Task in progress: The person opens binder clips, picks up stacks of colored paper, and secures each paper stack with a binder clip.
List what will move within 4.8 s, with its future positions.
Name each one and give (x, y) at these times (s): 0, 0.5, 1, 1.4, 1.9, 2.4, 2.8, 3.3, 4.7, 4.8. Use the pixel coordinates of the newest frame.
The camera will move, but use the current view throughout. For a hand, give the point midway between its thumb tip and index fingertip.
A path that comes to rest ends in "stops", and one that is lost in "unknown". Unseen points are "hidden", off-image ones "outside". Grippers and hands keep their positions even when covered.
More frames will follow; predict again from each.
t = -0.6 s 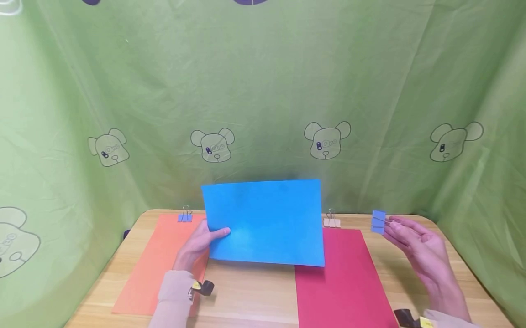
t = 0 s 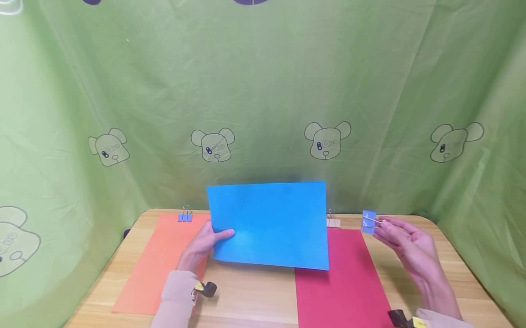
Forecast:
blue paper stack: (270, 224) (274, 227) (277, 228) (280, 231) (282, 233) (286, 234) (287, 234) (287, 233) (295, 271) (294, 272)
blue binder clip: (369, 222) (362, 222) (356, 224) (350, 226) (346, 226) (343, 228) (342, 229) (341, 230) (336, 241) (333, 243)
left hand: (247, 225) (251, 226) (252, 226) (254, 227) (257, 227) (259, 228) (260, 229) (261, 230) (263, 249) (265, 251)
right hand: (392, 223) (386, 223) (379, 224) (374, 225) (370, 226) (366, 225) (364, 225) (362, 226) (355, 229) (352, 231)

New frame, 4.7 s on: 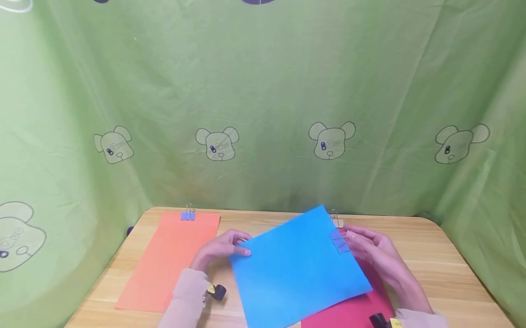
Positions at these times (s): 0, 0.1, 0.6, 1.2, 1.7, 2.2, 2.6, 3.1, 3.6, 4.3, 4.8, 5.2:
blue paper stack: (298, 271) (296, 272) (286, 285) (271, 284) (250, 269) (246, 262) (248, 262) (248, 262) (249, 262) (256, 261) stops
blue binder clip: (339, 241) (337, 243) (318, 251) (299, 241) (271, 218) (256, 214) stops
pale yellow binder clip: (338, 222) (338, 222) (338, 222) (338, 222) (338, 222) (338, 222) (338, 222) (329, 220) (328, 221) (347, 218) (358, 225) (369, 226)
left hand: (266, 248) (268, 251) (277, 253) (266, 242) (245, 232) (240, 231) (241, 231) (238, 229) (242, 232) (272, 239) (296, 232) (313, 226)
right hand: (358, 230) (355, 231) (335, 239) (340, 238) (350, 214) (347, 207) (344, 209) (343, 212) (344, 212) (366, 216) (378, 222) (384, 222)

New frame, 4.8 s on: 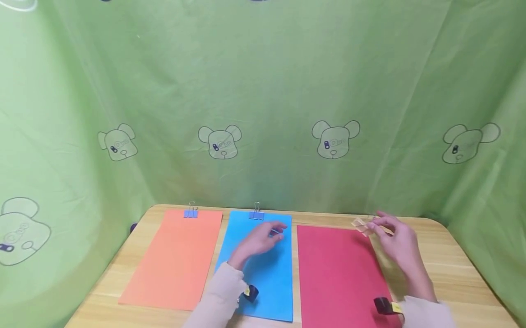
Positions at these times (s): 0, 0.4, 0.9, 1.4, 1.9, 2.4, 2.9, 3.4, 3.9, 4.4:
red paper stack: (340, 277) (340, 277) (340, 277) (340, 277) (344, 276) (344, 275) (344, 274) (344, 275) (347, 279) (353, 271)
pale yellow binder clip: (361, 225) (371, 226) (381, 238) (388, 240) (392, 243) (390, 244) (390, 245) (390, 249) (399, 251) (420, 245)
left hand: (298, 232) (316, 225) (335, 231) (340, 237) (340, 237) (340, 238) (339, 236) (339, 240) (344, 238) (329, 236)
right hand: (381, 222) (388, 223) (391, 230) (397, 234) (402, 236) (402, 238) (402, 239) (403, 242) (410, 243) (435, 238)

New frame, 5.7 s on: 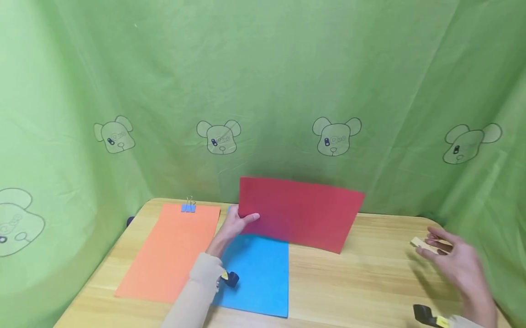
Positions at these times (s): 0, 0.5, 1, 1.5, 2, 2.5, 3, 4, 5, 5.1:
pale yellow binder clip: (419, 243) (415, 244) (407, 245) (402, 246) (399, 243) (397, 234) (400, 224) (393, 223) (383, 222) (382, 222)
right hand: (432, 236) (425, 238) (419, 239) (415, 241) (411, 238) (414, 229) (416, 220) (413, 217) (408, 220) (407, 221)

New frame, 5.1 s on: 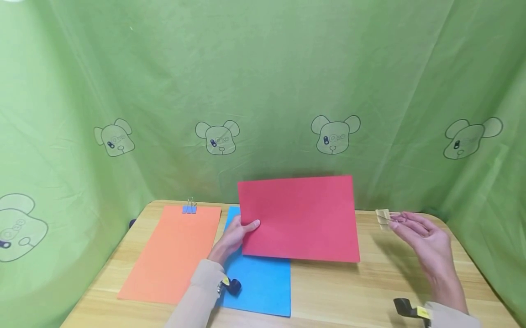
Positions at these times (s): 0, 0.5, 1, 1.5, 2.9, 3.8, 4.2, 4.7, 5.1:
red paper stack: (299, 219) (299, 219) (300, 220) (302, 220) (303, 221) (305, 222) (307, 223) stops
pale yellow binder clip: (383, 220) (380, 221) (377, 218) (374, 218) (366, 218) stops
left hand: (274, 219) (274, 219) (275, 220) (276, 220) (276, 220) (277, 219) (279, 221) (282, 222) (284, 224)
right hand: (408, 218) (407, 220) (404, 219) (400, 218) (392, 217) stops

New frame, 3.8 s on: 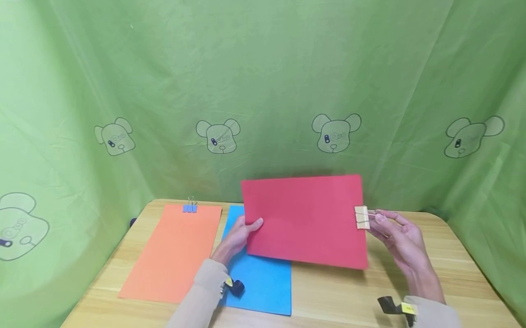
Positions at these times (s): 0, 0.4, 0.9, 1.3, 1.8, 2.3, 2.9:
red paper stack: (306, 220) (308, 222) (310, 222) (311, 223) (315, 225) (325, 249) (337, 271)
pale yellow binder clip: (362, 217) (361, 217) (361, 216) (364, 216) (366, 216) (371, 225) (369, 233)
left hand: (278, 218) (280, 220) (282, 221) (285, 223) (287, 227) (288, 230) (303, 256)

